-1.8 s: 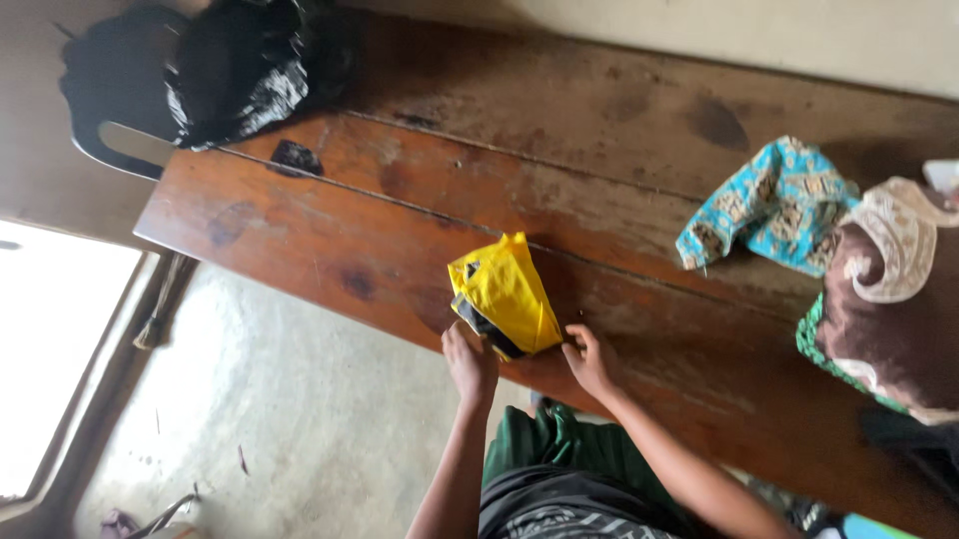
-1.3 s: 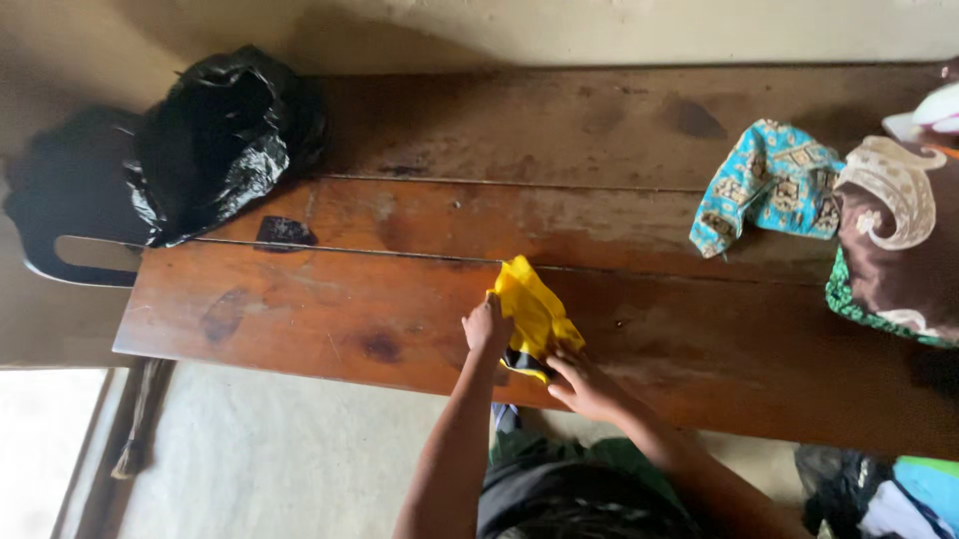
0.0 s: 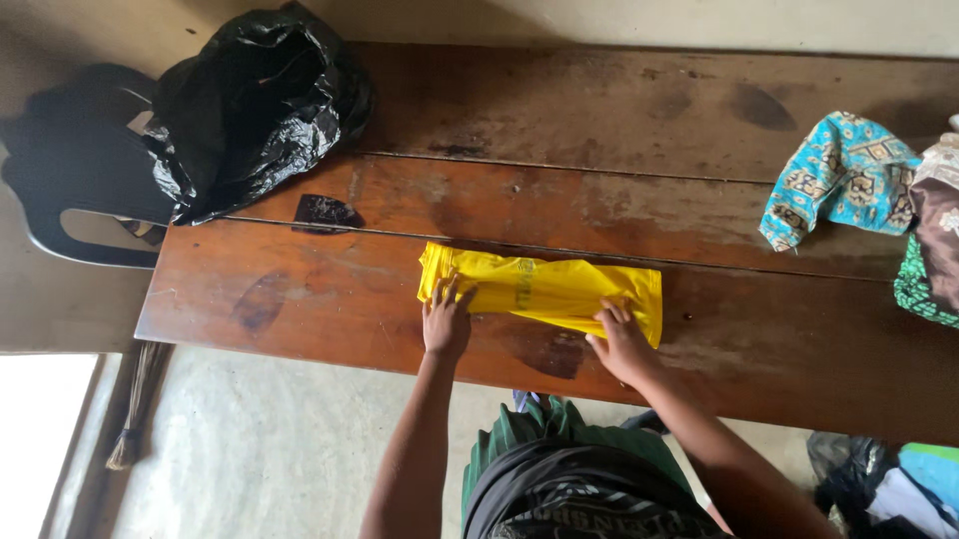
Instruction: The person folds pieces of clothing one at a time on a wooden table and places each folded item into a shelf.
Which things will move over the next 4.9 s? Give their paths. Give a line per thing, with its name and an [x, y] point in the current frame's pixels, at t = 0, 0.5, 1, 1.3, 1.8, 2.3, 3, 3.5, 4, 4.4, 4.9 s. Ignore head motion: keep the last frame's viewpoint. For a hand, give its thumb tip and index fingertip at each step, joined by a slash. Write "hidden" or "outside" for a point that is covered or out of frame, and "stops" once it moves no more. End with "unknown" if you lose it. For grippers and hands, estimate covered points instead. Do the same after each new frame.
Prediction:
yellow garment with black trim: [542, 292] [555, 297] [578, 313] [532, 319] [530, 325] [573, 320] [863, 390] outside outside outside outside
left hand: [465, 313]/[475, 283] [504, 329]/[478, 295] [598, 359]/[577, 315] [479, 320]/[500, 314] [536, 364]/[535, 361] [549, 336]/[539, 340] [799, 357]/[798, 335] outside outside outside outside
right hand: [587, 337]/[595, 316] [642, 320]/[674, 307] [667, 295]/[676, 286] [538, 345]/[541, 325] [564, 349]/[558, 316] [605, 346]/[631, 316] [846, 380]/[800, 354] outside outside outside outside

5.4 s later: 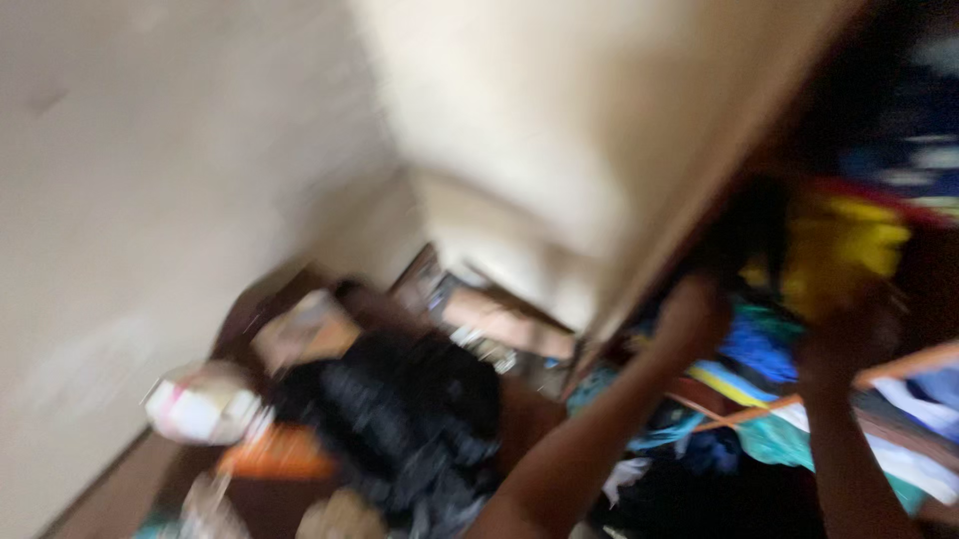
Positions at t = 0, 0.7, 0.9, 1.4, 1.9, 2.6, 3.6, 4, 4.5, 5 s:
green and black patterned garment: hidden hidden hidden [336, 533] outside outside outside outside outside outside
brown paisley cloth with orange band: [277, 487] [277, 487] [277, 487] [291, 470] [279, 495] [273, 537] stops
left hand: [707, 303]/[699, 291] outside outside [322, 534]/[313, 526] outside outside outside outside outside outside
right hand: [774, 275]/[801, 261] outside outside outside/[322, 512] outside/[310, 528] outside outside outside outside outside

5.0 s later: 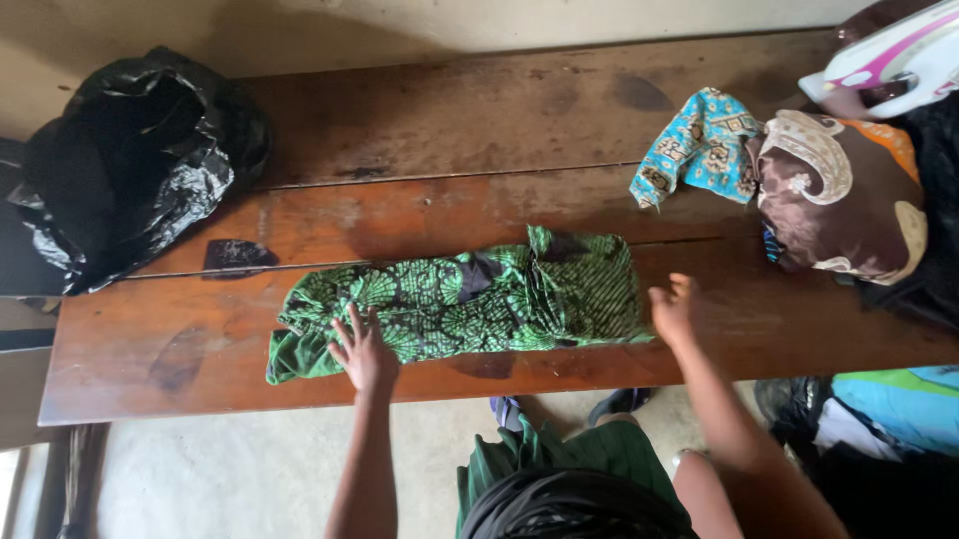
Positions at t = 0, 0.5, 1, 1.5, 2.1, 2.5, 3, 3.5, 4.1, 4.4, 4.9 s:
green and black patterned garment: [465, 304] [457, 304] [488, 302] [478, 308] [449, 305] [427, 310] [456, 310] [434, 322] [437, 325] [469, 304] [479, 319]
left hand: [380, 348]/[378, 306] [461, 334]/[438, 302] [430, 338]/[415, 302] [641, 325]/[624, 280] [568, 293]/[577, 286] [473, 309]/[457, 298] [536, 316]/[503, 283] [429, 315]/[457, 307] [383, 331]/[342, 310] [415, 339]/[387, 307] [395, 330]/[420, 329]
right hand: [651, 291]/[663, 278] [546, 316]/[551, 283] [724, 305]/[718, 297] [715, 297]/[696, 301] [608, 281]/[616, 287] [572, 302]/[593, 275] [604, 292]/[607, 287] [491, 325]/[498, 292] [518, 313]/[525, 312] [528, 284]/[537, 279] [488, 398]/[463, 362]

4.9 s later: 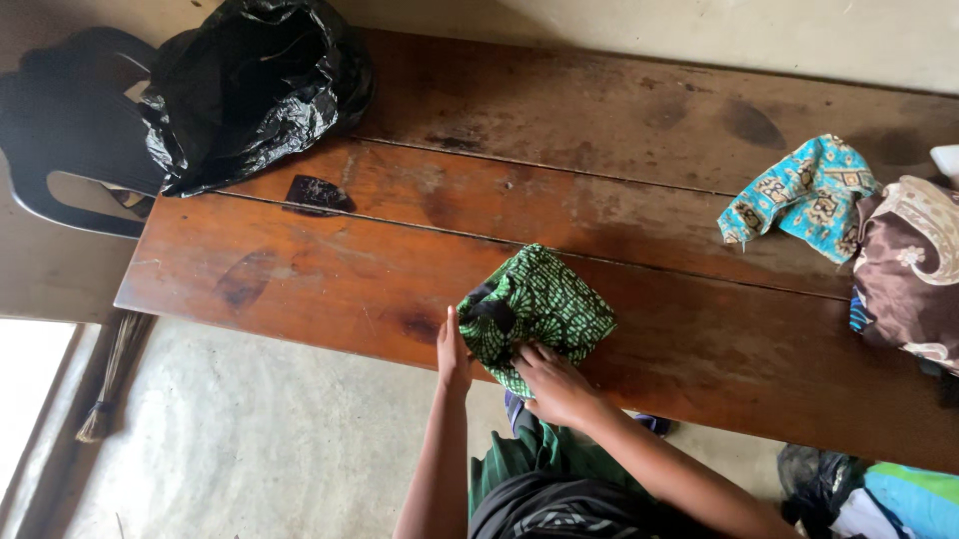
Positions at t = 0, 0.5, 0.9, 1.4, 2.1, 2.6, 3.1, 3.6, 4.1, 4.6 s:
green and black patterned garment: [535, 317] [538, 321] [536, 322] [539, 325] [552, 318] [549, 324] [534, 297] [549, 311] [722, 314] [947, 385]
left hand: [450, 307]/[471, 313] [511, 305]/[480, 281] [503, 310]/[475, 287] [510, 320]/[485, 293] [537, 334]/[503, 297] [545, 323]/[529, 278] [505, 339]/[474, 337] [514, 296]/[526, 302] [688, 272]/[693, 296] [904, 299]/[906, 334]
right hand: [529, 396]/[513, 355] [528, 355]/[541, 300] [556, 333]/[577, 287] [572, 298]/[566, 283] [524, 295]/[522, 265] [577, 314]/[599, 278] [581, 301]/[623, 267] [588, 299]/[581, 304] [802, 351]/[771, 331] outside

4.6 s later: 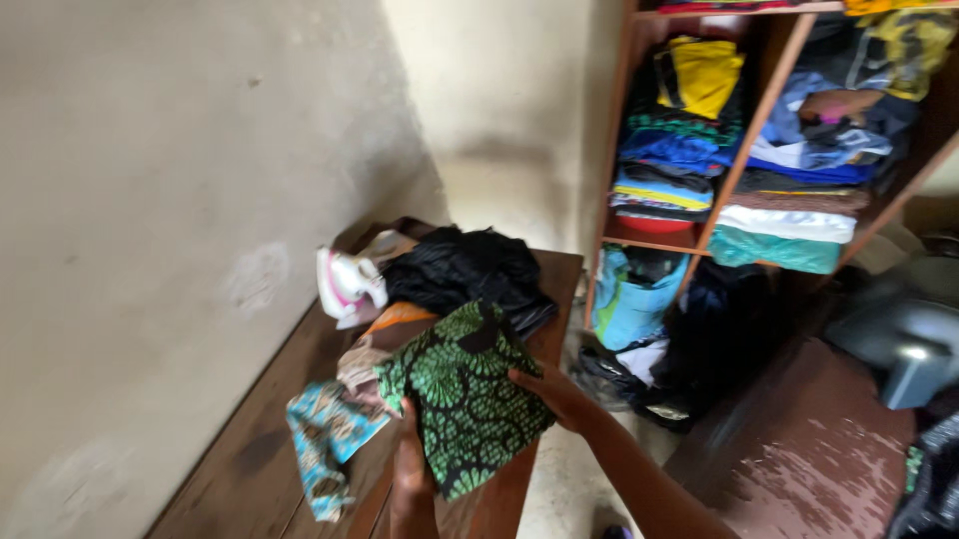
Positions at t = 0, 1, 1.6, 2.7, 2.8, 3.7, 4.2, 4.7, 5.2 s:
green and black patterned garment: [468, 395] [707, 123] [661, 69] [670, 63] [676, 65] hidden hidden hidden hidden
brown paisley cloth with orange band: [382, 347] [382, 347] [382, 347] [382, 347] [382, 347] [382, 347] [427, 365] [426, 389] [413, 447]
left hand: [402, 403]/[438, 392] [657, 106]/[675, 122] [648, 42]/[643, 37] [669, 20]/[671, 1] [671, 30]/[668, 23] [520, 308]/[512, 296] [418, 411]/[411, 424] [421, 427]/[420, 425] [396, 505]/[396, 507]
right hand: [509, 374]/[497, 370] [761, 139]/[746, 145] [672, 48]/[681, 46] [688, 46]/[691, 41] [694, 50]/[697, 47] [528, 302]/[517, 301] [466, 353]/[476, 334] [470, 374]/[478, 373] [448, 435]/[441, 409]

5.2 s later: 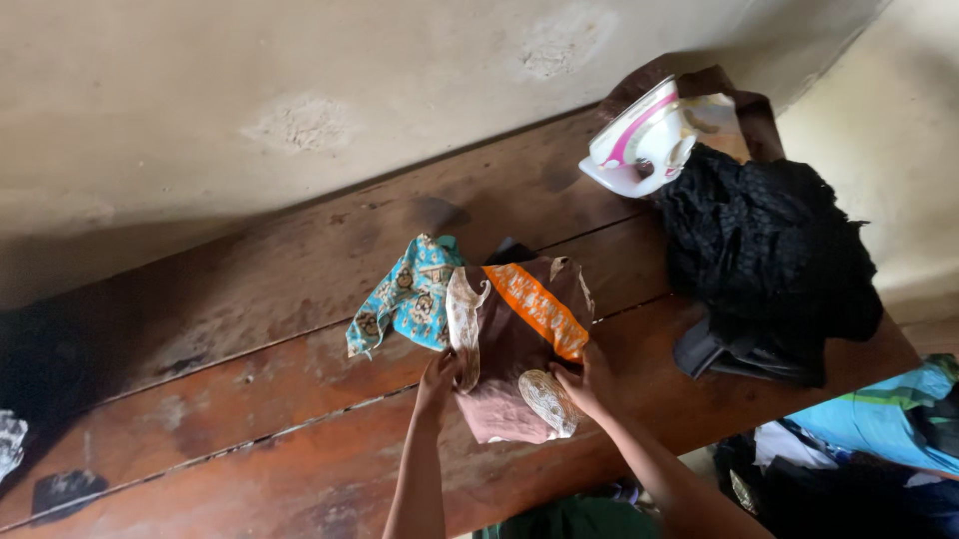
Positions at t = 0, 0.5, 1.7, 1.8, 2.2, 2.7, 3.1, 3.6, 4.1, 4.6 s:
brown paisley cloth with orange band: [518, 350] [513, 373] [526, 368] [529, 362] [522, 360] [535, 349] [584, 343] [832, 388] outside outside
left hand: [470, 365]/[468, 361] [464, 357]/[481, 357] [478, 334]/[494, 332] [480, 335]/[479, 352] [458, 389]/[466, 401] [488, 349]/[506, 347] [543, 332]/[554, 333] [752, 335]/[761, 346] outside outside
right hand: [553, 365]/[567, 341] [542, 360]/[557, 341] [567, 331]/[550, 346] [569, 327]/[556, 340] [565, 325]/[550, 337] [588, 307]/[562, 321] [665, 305]/[629, 304] outside/[898, 371] outside outside

